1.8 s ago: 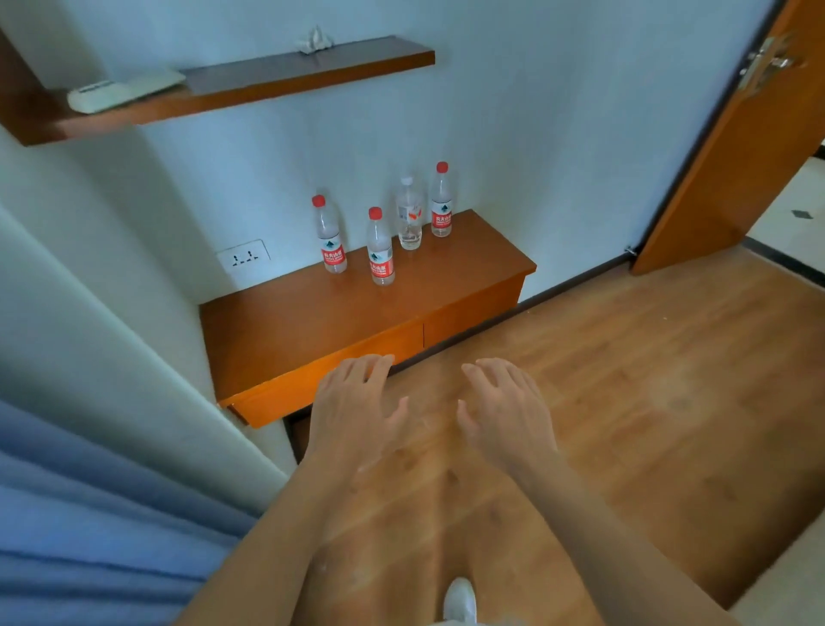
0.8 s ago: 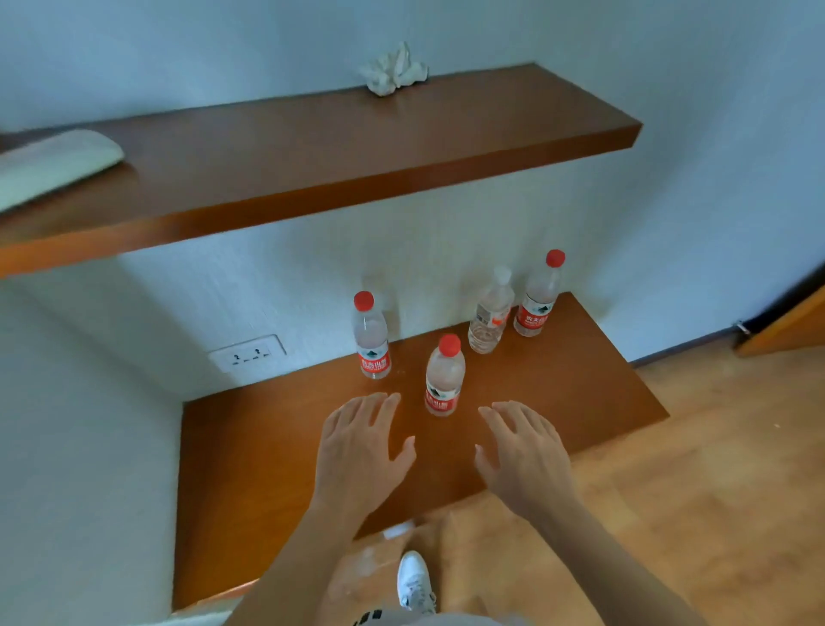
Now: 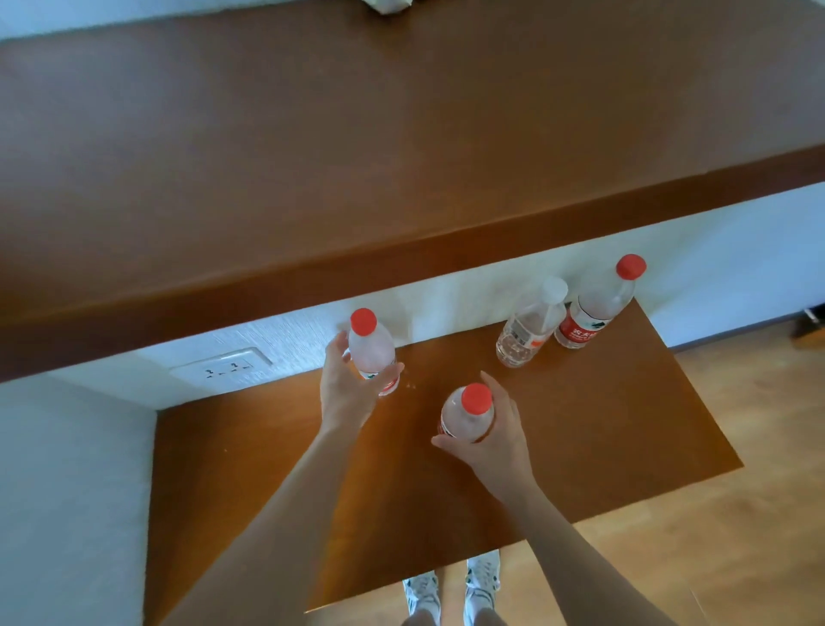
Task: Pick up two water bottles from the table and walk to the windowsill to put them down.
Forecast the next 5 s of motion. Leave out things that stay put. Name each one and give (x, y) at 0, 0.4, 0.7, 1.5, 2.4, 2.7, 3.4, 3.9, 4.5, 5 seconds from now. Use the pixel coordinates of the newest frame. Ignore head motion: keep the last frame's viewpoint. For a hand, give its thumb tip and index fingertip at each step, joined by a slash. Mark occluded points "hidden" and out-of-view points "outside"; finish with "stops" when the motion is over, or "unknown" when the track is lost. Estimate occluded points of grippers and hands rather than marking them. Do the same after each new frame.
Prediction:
red-capped water bottle: (373, 351) (381, 356) (397, 379) outside hidden hidden hidden hidden hidden hidden
red-capped water bottle: (467, 413) (478, 395) (510, 380) (318, 493) hidden hidden hidden hidden hidden hidden
left hand: (402, 365)/(352, 333) (410, 360)/(373, 332) (439, 385)/(396, 346) (254, 608)/(155, 596) unknown
right hand: (430, 443)/(477, 374) (441, 415)/(476, 372) (466, 395)/(513, 336) (291, 580)/(282, 464) unknown

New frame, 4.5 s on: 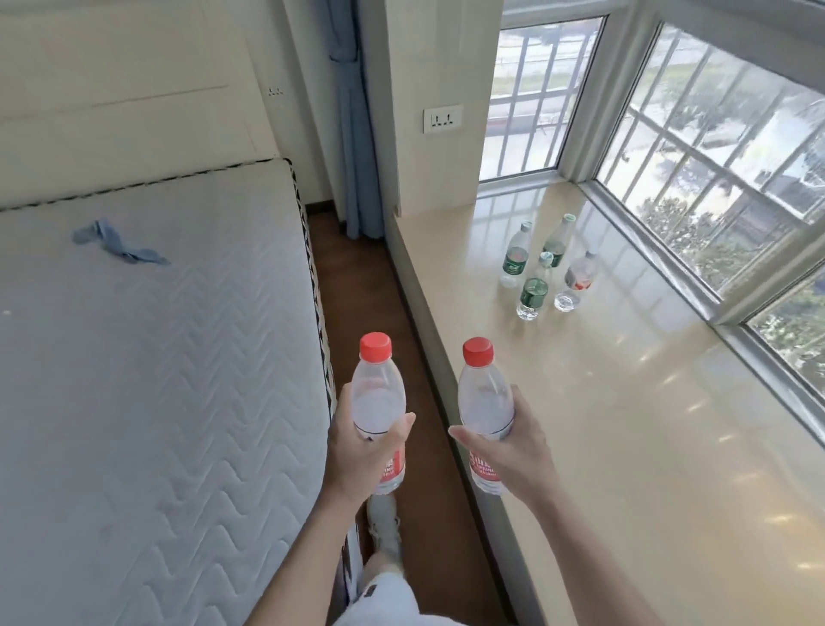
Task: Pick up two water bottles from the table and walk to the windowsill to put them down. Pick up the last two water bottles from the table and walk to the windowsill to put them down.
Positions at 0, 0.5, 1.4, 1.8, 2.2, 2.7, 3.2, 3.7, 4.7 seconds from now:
red-capped water bottle: (379, 410) (298, 199) (362, 85) (439, 67) (486, 86) (517, 139) (521, 177) (518, 195) (519, 196)
red-capped water bottle: (486, 413) (385, 223) (412, 99) (477, 93) (505, 110) (528, 169) (535, 202) (535, 218) (535, 217)
left hand: (410, 418)/(378, 384) (338, 238)/(311, 202) (381, 119)/(373, 104) (449, 112)/(450, 93) (488, 131)/(496, 119) (515, 173)/(520, 165) (520, 208)/(526, 195) (508, 224)/(518, 215) (480, 209)/(494, 199)
right hand: (453, 433)/(479, 403) (373, 253)/(398, 242) (402, 129)/(419, 123) (463, 121)/(482, 127) (490, 138)/(512, 143) (514, 188)/(531, 194) (525, 212)/(545, 225) (518, 236)/(532, 237) (488, 234)/(505, 237)

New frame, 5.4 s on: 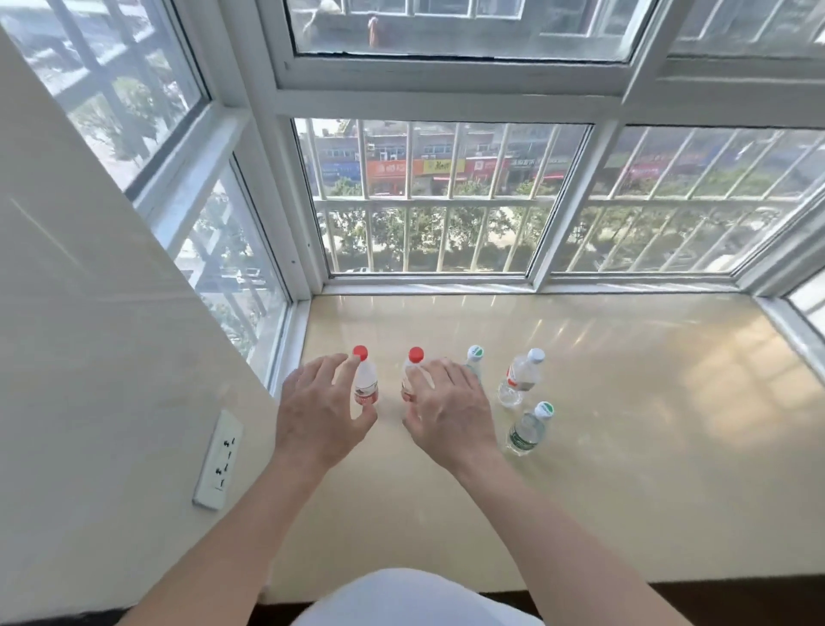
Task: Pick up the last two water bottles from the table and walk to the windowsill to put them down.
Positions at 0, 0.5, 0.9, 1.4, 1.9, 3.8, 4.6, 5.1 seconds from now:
left hand: (366, 410)/(351, 367) (529, 441)/(536, 392) (745, 624)/(770, 557) outside outside unknown
right hand: (417, 407)/(417, 378) (582, 493)/(600, 457) outside outside outside unknown

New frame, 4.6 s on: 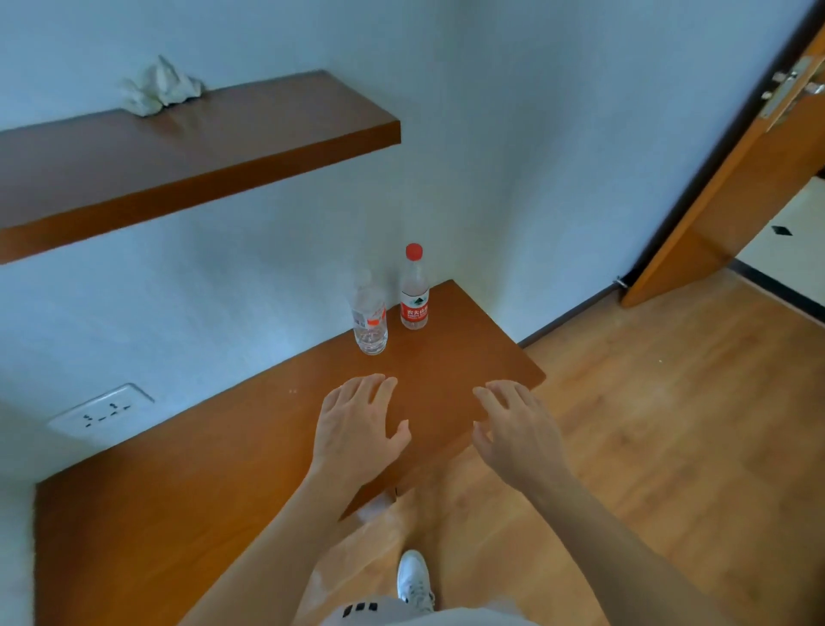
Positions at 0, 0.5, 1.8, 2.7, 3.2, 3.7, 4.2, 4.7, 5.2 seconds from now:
white-capped clear bottle with red label: (369, 315) (369, 315) (361, 301) (249, 429) outside hidden hidden hidden hidden
red-capped water bottle: (414, 289) (414, 289) (427, 263) (333, 343) outside outside hidden hidden hidden
left hand: (409, 417)/(391, 380) (374, 359)/(352, 337) (388, 287)/(346, 286) (285, 391)/(221, 408) outside unknown
right hand: (472, 428)/(479, 398) (453, 344)/(456, 322) (404, 276)/(423, 245) (324, 378)/(311, 328) outside unknown

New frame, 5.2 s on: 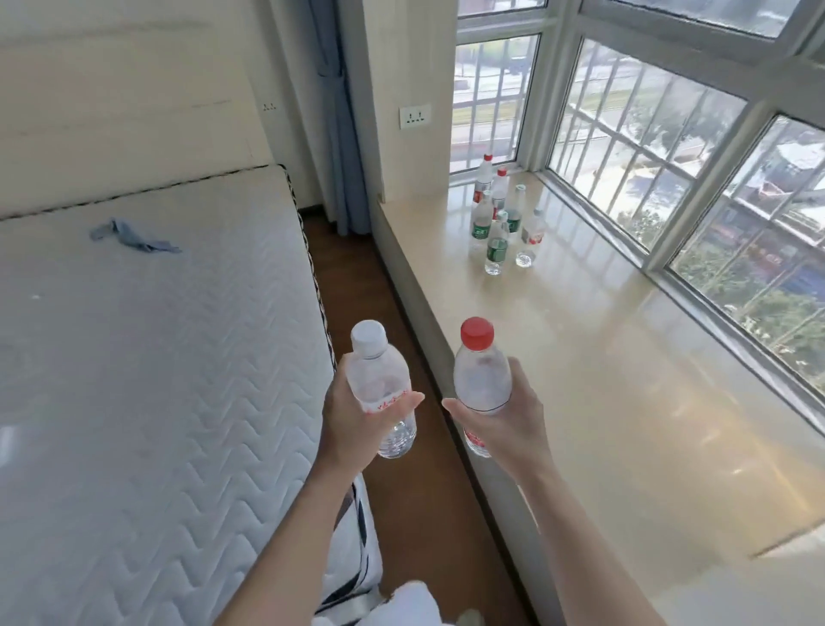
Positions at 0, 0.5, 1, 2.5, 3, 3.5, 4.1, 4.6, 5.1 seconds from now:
white-capped clear bottle with red label: (382, 388) (338, 262) (294, 150) (412, 70) (436, 110) (451, 161) (452, 173) (452, 178) (454, 189)
red-capped water bottle: (482, 385) (408, 260) (354, 167) (434, 77) (445, 112) (465, 171) (463, 184) (466, 200) (465, 199)
left hand: (417, 397)/(381, 360) (369, 285)/(342, 271) (327, 187)/(305, 172) (421, 103)/(423, 98) (435, 142)/(443, 140) (449, 185)/(456, 184) (451, 196)/(459, 191) (446, 202)/(459, 197) (444, 213)/(453, 209)
right hand: (444, 407)/(478, 371) (392, 297)/(412, 270) (349, 207)/(365, 187) (427, 116)/(444, 107) (435, 146)/(452, 152) (456, 194)/(473, 202) (454, 205)/(471, 212) (453, 224)/(471, 226) (452, 221)/(468, 228)

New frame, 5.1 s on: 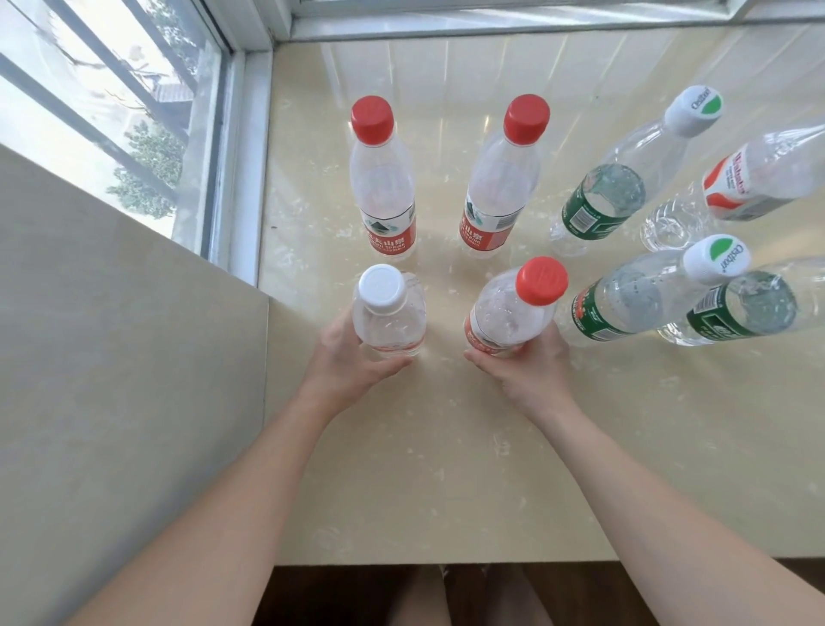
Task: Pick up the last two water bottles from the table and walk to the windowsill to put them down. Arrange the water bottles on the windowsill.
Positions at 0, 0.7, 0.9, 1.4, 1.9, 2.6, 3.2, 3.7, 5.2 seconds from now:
green-label water bottle: (648, 292) (648, 292) (648, 292) (648, 292) (650, 292) (647, 306) stops
green-label water bottle: (750, 305) (750, 305) (750, 305) (750, 305) (758, 294) (758, 307) (770, 307) stops
left hand: (407, 361)/(386, 320) (401, 369)/(383, 324) (383, 401)/(344, 337) (607, 440)/(579, 388) (633, 345)/(577, 283) (620, 356)/(605, 308) (618, 427)/(564, 354) outside (670, 199)/(630, 156)
right hand: (465, 355)/(500, 316) (468, 372)/(501, 324) (523, 417)/(558, 355) (730, 410)/(764, 357) (706, 337)/(739, 275) (705, 349)/(711, 302) (773, 365)/(777, 283) outside (723, 199)/(763, 160)

